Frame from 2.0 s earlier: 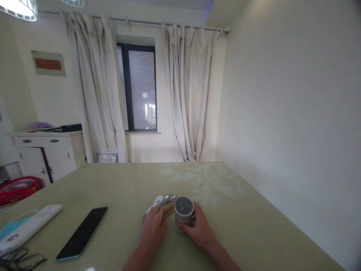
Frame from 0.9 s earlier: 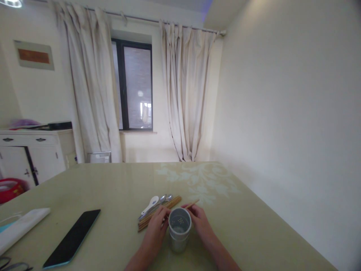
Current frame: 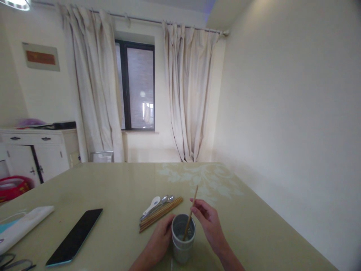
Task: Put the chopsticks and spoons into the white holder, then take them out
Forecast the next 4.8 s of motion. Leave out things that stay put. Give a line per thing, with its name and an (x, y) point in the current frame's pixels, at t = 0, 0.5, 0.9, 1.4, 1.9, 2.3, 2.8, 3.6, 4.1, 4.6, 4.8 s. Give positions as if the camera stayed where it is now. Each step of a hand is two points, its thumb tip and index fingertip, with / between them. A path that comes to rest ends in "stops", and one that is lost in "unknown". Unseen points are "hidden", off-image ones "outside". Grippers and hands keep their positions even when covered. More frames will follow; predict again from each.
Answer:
wooden chopstick: hidden hidden (172, 216) (208, 196) (199, 206) (189, 213) (189, 213) hidden hidden hidden hidden
wooden chopstick: hidden hidden hidden hidden hidden (172, 214) (212, 195) (194, 212) (190, 211) stops
wooden chopstick: hidden hidden hidden hidden hidden hidden hidden (172, 210) (175, 216) (182, 212) (183, 212)
left hand: (179, 222)/(183, 227) (158, 218)/(161, 217) (165, 218)/(167, 222) (162, 213)/(167, 214) (159, 217)/(162, 219) (167, 216)/(169, 220) (158, 214)/(161, 214) (166, 215)/(170, 217) (177, 216)/(177, 218) (181, 221)/(180, 222) (182, 222)/(181, 221)
right hand: (192, 207)/(189, 201) (188, 208)/(184, 213) (186, 208)/(186, 223) (211, 194)/(207, 195) (202, 199)/(197, 199) (190, 204)/(189, 218) (216, 193)/(212, 191) (198, 201)/(191, 206) (194, 208)/(191, 218) (186, 212)/(188, 215) (187, 211)/(188, 216)

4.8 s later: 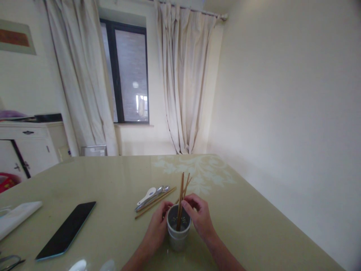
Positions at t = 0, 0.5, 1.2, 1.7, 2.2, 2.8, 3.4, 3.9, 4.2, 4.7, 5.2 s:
white utensil holder: (179, 228) (179, 228) (179, 228) (179, 228) (179, 228) (179, 228) (179, 228) (179, 228) (181, 229) (184, 231) (186, 235)
wooden chopstick: (178, 201) (177, 200) (215, 184) (187, 201) (186, 201) (186, 201) (186, 201) (186, 201) (186, 201) hidden hidden
wooden chopstick: hidden hidden hidden (162, 203) (183, 196) (203, 194) (178, 200) (178, 200) (178, 200) hidden hidden
wooden chopstick: hidden hidden hidden hidden (157, 201) (161, 206) (178, 203) (219, 184) (195, 199) (190, 202) (190, 205)
left hand: (177, 210)/(176, 209) (176, 209)/(175, 209) (151, 205)/(154, 204) (159, 205)/(161, 208) (164, 204)/(169, 204) (156, 207)/(157, 209) (172, 210)/(176, 208) (161, 202)/(164, 203) (171, 205)/(176, 207) (177, 209)/(181, 211) (179, 212)/(184, 213)
right hand: (182, 200)/(183, 205) (188, 193)/(185, 203) (221, 181)/(216, 179) (193, 190)/(187, 198) (190, 191)/(187, 190) (211, 184)/(207, 180) (182, 197)/(182, 205) (225, 181)/(222, 177) (202, 187)/(195, 187) (185, 196)/(187, 206) (184, 201)/(186, 203)

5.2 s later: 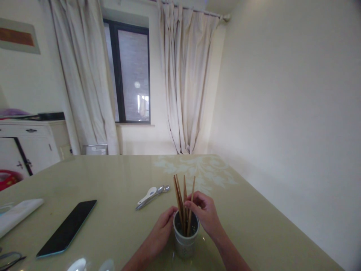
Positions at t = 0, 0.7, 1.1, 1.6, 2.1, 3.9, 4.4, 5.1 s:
small metal spoon: (156, 196) (156, 196) (156, 196) (156, 196) (156, 196) (172, 202) (217, 187) (188, 212)
left hand: (179, 212)/(185, 213) (181, 213)/(187, 210) (176, 210)/(181, 206) (183, 209)/(184, 210) (184, 209)/(186, 210) (162, 207)/(164, 212) (152, 205)/(157, 201) (146, 206)/(149, 205)
right hand: (185, 200)/(187, 203) (179, 213)/(180, 204) (188, 199)/(185, 193) (186, 198)/(180, 196) (183, 203)/(184, 205) (183, 198)/(181, 205) (223, 182)/(221, 185) (193, 193)/(188, 194)

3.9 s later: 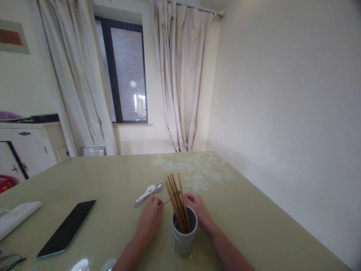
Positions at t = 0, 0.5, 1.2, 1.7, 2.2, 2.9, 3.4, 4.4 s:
white utensil holder: (184, 231) (184, 231) (184, 231) (184, 231) (184, 231) (184, 231) (184, 231) (183, 222)
bunch of wooden chopsticks: (178, 203) (178, 203) (178, 203) (178, 203) (178, 203) (178, 203) (178, 203) (175, 191)
small metal spoon: (171, 199) (213, 182) (186, 207) (187, 206) (187, 206) (187, 206) (187, 206) (189, 196)
large metal spoon: (151, 195) (151, 195) (155, 196) (176, 199) (207, 185) (179, 210) (179, 210) (179, 203)
white ceramic spoon: (148, 191) (148, 191) (148, 191) (148, 191) (145, 189) (157, 202) (166, 206) (188, 216)
left hand: (161, 203)/(163, 208) (152, 202)/(156, 198) (146, 204)/(149, 202) (171, 205)/(170, 209) (146, 202)/(152, 192) (158, 207)/(158, 209) (170, 210)/(174, 203) (184, 236)/(179, 201)
right hand: (181, 194)/(179, 201) (220, 176)/(218, 180) (190, 188)/(186, 190) (183, 193)/(182, 198) (221, 176)/(219, 176) (198, 183)/(195, 191) unknown

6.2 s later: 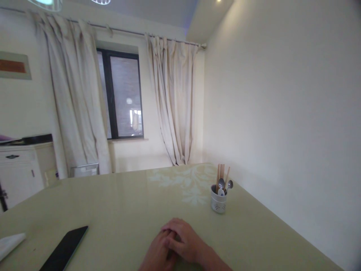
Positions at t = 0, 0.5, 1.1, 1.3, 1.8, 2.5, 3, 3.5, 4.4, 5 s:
white utensil holder: (219, 199) (219, 199) (219, 199) (219, 199) (219, 199) (195, 203) (171, 224) stops
bunch of wooden chopsticks: (220, 178) (220, 178) (220, 178) (220, 178) (220, 178) (194, 180) (165, 197) (165, 197) (137, 203) (147, 216)
small metal spoon: (228, 187) (228, 187) (228, 187) (228, 187) (228, 187) (203, 186) (178, 200) (177, 200) (174, 200) (173, 199)
large metal spoon: (222, 184) (222, 184) (222, 184) (222, 184) (222, 184) (196, 187) (170, 204) (169, 204) stops
white ceramic spoon: (221, 191) (221, 191) (221, 191) (221, 191) (221, 191) (198, 197) (173, 217) stops
left hand: (177, 249)/(184, 234) (177, 249)/(186, 237) (176, 243)/(179, 247) (176, 241)/(174, 251) (175, 239)/(166, 259) (172, 229)/(162, 248) (157, 226)/(157, 231) (171, 179)/(172, 181) (143, 197)/(143, 206) (132, 230)/(139, 221)
right hand: (163, 245)/(159, 233) (166, 245)/(162, 234) (174, 220)/(174, 229) (174, 218)/(177, 231) (211, 203)/(218, 203) (191, 206)/(198, 197) (166, 236)/(171, 214) unknown

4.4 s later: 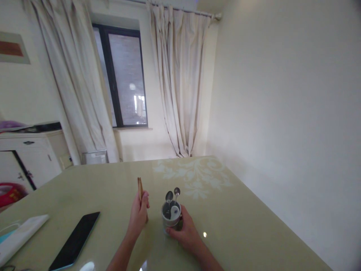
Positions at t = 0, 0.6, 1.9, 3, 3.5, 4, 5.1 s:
white utensil holder: (172, 218) (172, 218) (173, 221) (175, 225) (177, 228) stops
bunch of wooden chopsticks: (142, 198) (151, 206) (148, 206) (149, 208) (149, 208) (153, 206) (158, 212)
small metal spoon: (177, 197) (176, 197) (179, 200) (182, 201) (195, 193) (186, 197) (175, 201)
large metal spoon: (169, 201) (169, 201) (172, 204) (179, 208) (181, 232) stops
white ceramic spoon: (175, 213) (176, 213) (177, 217) (180, 222) stops
left hand: (148, 192)/(147, 199) (138, 217)/(145, 209) (150, 209)/(138, 201) (164, 211)/(171, 208) (163, 212)/(172, 211) (150, 211)/(151, 205) (155, 213)/(163, 204)
right hand: (168, 231)/(171, 208) (167, 231)/(172, 207) (166, 238)/(172, 208) (186, 199)/(183, 200) (204, 195)/(205, 196) (194, 197)/(193, 197) (184, 198)/(183, 200)

